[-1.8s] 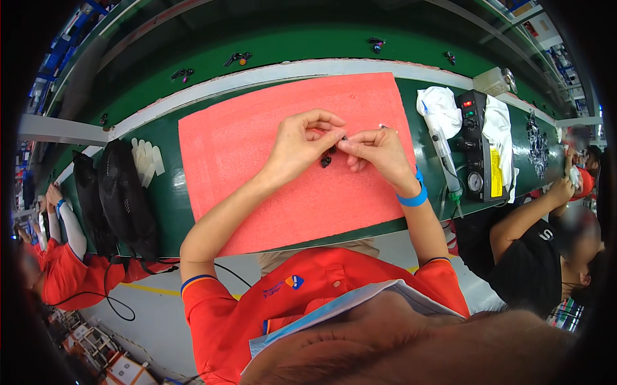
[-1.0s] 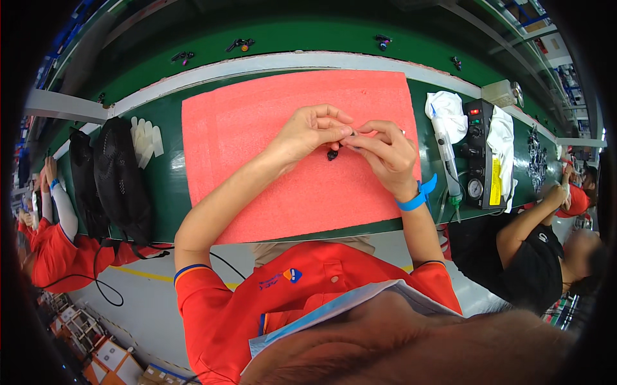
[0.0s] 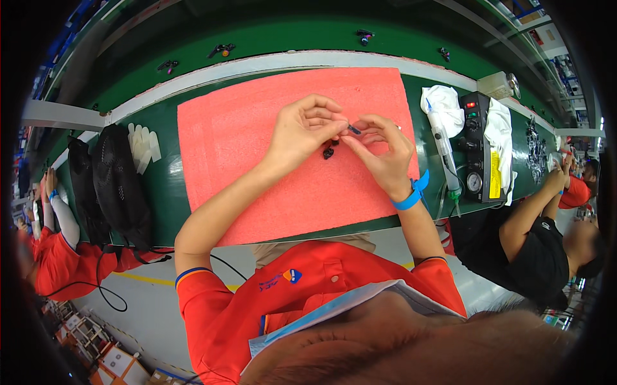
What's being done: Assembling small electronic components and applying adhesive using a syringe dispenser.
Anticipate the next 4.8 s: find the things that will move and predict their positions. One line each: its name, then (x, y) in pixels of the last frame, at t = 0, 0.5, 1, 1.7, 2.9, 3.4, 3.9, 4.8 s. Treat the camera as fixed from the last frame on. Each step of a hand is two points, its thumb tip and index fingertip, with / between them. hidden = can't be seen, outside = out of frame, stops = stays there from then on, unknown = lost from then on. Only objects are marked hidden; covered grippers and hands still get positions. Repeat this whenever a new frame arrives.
small oblong earbud cover: (354, 129) (352, 134) (358, 124) (353, 132) (358, 127) (357, 126) (356, 129) (335, 142)
left hand: (345, 125)/(341, 113) (342, 127)/(336, 116) (340, 130)/(333, 116) (323, 146)/(327, 133) stops
right hand: (355, 136)/(362, 124) (349, 141)/(352, 127) (360, 131)/(363, 121) (359, 136)/(360, 126) (362, 134)/(362, 121) (361, 134)/(361, 122) (359, 136)/(360, 123) (344, 148)/(345, 137)

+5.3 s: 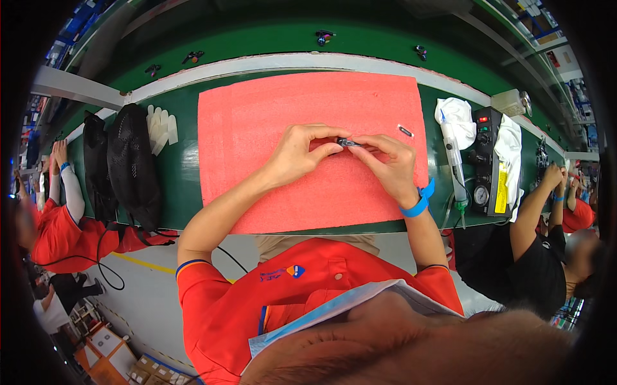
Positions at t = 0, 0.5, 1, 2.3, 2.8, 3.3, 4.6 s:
black stemmed earbud body: (344, 142) (346, 145) (348, 154) (346, 156) (355, 162) (343, 148) (354, 146)
left hand: (337, 148)/(346, 133) (342, 151)/(345, 138) (342, 158)/(348, 144) (343, 162)/(348, 147) (349, 163)/(354, 152) (345, 153)/(349, 141) (345, 150)/(349, 145)
right hand: (356, 150)/(358, 139) (356, 154)/(356, 140) (361, 158)/(361, 147) (363, 165)/(361, 153) (361, 164)/(366, 157) (358, 155)/(360, 147) (365, 152)/(362, 139)

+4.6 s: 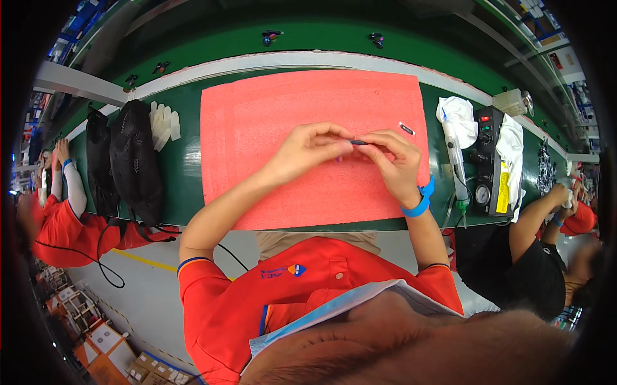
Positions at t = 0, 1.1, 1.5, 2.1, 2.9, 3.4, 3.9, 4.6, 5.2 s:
black stemmed earbud body: (355, 142) (349, 141) (354, 139) (348, 127) (320, 111) stops
clear adhesive syringe with blue tip: (455, 161) (455, 161) (455, 161) (455, 153) (463, 166) hidden hidden (430, 91) (389, 87)
bunch of black and purple earbud parts: (271, 38) (271, 38) (271, 38) (271, 38) (271, 38) (271, 38) (271, 38) (273, 74) (275, 99)
left hand: (346, 146)/(350, 141) (342, 146)/(346, 134) (345, 144)/(349, 133) (343, 126)/(347, 121) (470, 176)/(472, 173) (457, 164)/(461, 161) (475, 153)/(487, 149) (235, 42)/(237, 40) (244, 32)/(244, 31)
right hand: (365, 149)/(363, 136) (361, 147)/(368, 140) (364, 144)/(369, 142) (464, 168)/(449, 154) (451, 185)/(447, 171) (447, 179)/(441, 171) (478, 142)/(497, 116) (460, 101)/(438, 72) (437, 100)/(416, 76)

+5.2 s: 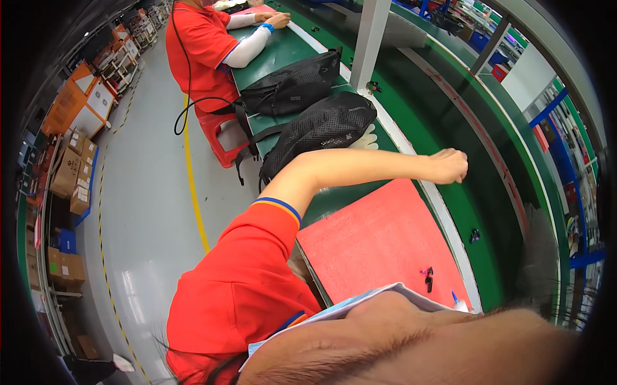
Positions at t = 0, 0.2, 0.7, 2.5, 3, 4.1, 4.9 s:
clear adhesive syringe with blue tip: (462, 307) (466, 325) (450, 337) (424, 342) (446, 348) (420, 342) (442, 351)
bunch of black and purple earbud parts: (438, 244) (436, 259) (406, 284) hidden (419, 293) hidden (456, 184)
left hand: (455, 181)/(455, 180) (440, 246)/(434, 244) (403, 278)/(399, 273) unknown
right hand: (472, 339)/(478, 316) (469, 340)/(477, 318) (449, 325)/(460, 313) (409, 314)/(431, 312) (438, 337)/(453, 327) (407, 318)/(429, 316) (438, 334)/(458, 328)

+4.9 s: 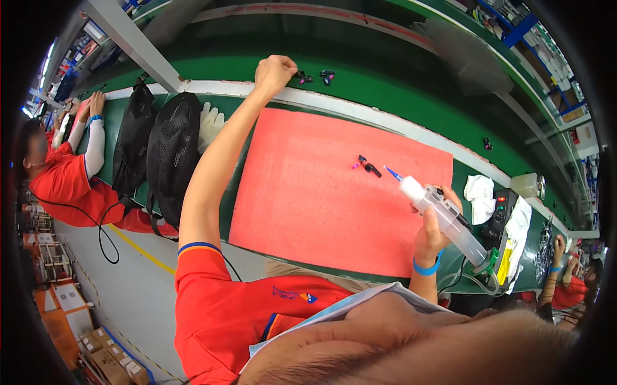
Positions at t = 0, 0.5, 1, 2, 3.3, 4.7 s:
clear adhesive syringe with blue tip: (445, 221) (451, 217) (451, 218) (425, 236) (419, 210) (424, 240)
bunch of black and purple earbud parts: (327, 77) (328, 76) (328, 75) (376, 186) (371, 195) (362, 198)
left hand: (293, 68)/(291, 66) (327, 68)/(330, 66) (326, 63)/(323, 61) (360, 187)/(359, 185) (365, 190)/(363, 188) (357, 190)/(362, 188)
right hand: (428, 209)/(445, 185) (433, 203)/(446, 183) (435, 204)/(448, 182) (396, 215)/(413, 197) (402, 207)/(412, 195) (393, 218)/(409, 204)

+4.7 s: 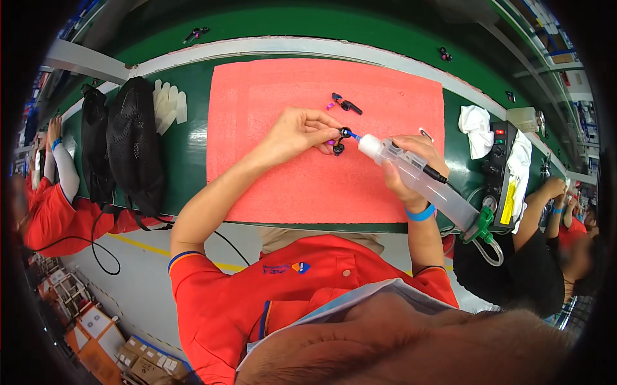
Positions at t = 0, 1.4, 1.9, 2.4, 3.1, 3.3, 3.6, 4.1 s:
clear adhesive syringe with blue tip: (420, 181) (521, 193) (509, 155) (502, 158) (520, 206) (510, 194) (492, 183) (482, 166)
bunch of black and purple earbud parts: (340, 141) (311, 22) (276, 25) stops
left hand: (335, 132)/(340, 129) (306, 16)/(307, 14) (449, 88)/(453, 85) (465, 123)/(472, 122) (450, 84)/(459, 85) (406, 25)/(413, 22) (379, 19)/(383, 17) (335, 110)/(347, 103)
right hand: (381, 159)/(398, 141) (518, 164)/(526, 158) (498, 135)/(505, 134) (494, 139)/(498, 133) (523, 182)/(532, 179) (510, 173)/(519, 165) (490, 160)/(496, 148) (473, 147)/(475, 128)

